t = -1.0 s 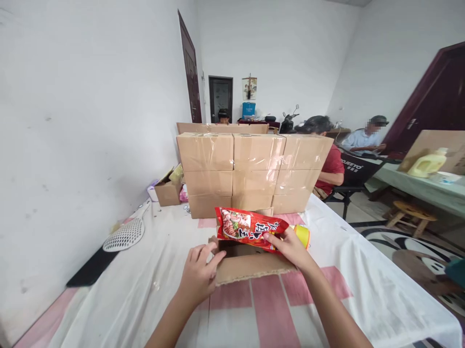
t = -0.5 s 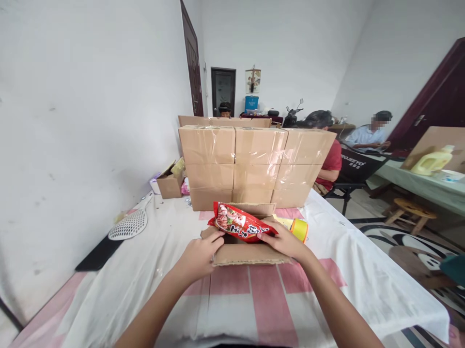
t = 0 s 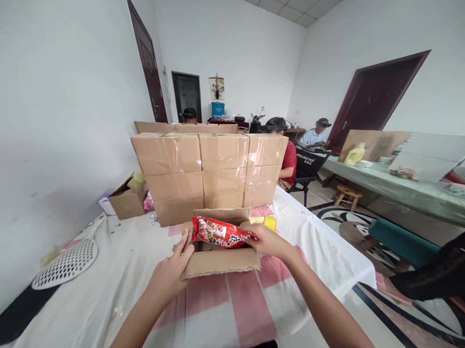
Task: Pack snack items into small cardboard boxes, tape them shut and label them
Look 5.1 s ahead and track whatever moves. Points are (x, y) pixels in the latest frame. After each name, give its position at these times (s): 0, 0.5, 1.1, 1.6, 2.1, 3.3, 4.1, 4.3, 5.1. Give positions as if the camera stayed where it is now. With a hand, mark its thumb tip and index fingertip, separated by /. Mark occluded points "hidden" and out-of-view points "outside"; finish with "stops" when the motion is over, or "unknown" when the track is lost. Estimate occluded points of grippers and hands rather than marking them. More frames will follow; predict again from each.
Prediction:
red snack packet: (222, 233) (215, 236) (221, 235) (228, 235) (227, 242) (219, 239) hidden hidden hidden
left hand: (185, 268)/(192, 256) (183, 274)/(193, 263) (190, 267)/(197, 246) (215, 239)/(220, 227) (217, 230)/(212, 239) (199, 260)/(195, 233) (195, 242)/(183, 231) (197, 243)/(184, 230) (195, 246)/(198, 240)
right hand: (244, 237)/(241, 242) (236, 239)/(238, 242) (250, 228)/(248, 218) (255, 229)/(253, 214) (254, 231)/(246, 220) (250, 233)/(241, 230) (251, 236)/(252, 213) (254, 232)/(252, 213) (250, 234)/(250, 213)

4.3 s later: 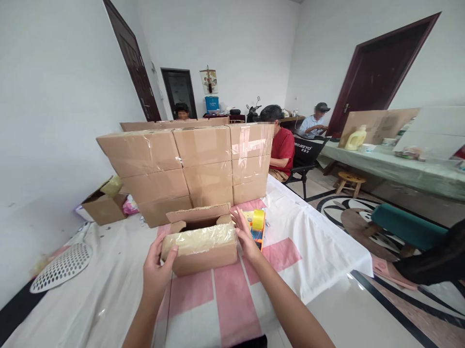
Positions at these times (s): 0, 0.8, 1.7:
left hand: (174, 244)/(163, 231) (175, 246)/(180, 240) (175, 247)/(181, 238)
right hand: (236, 228)/(236, 208) (234, 230)/(234, 208) (239, 230)/(231, 221)

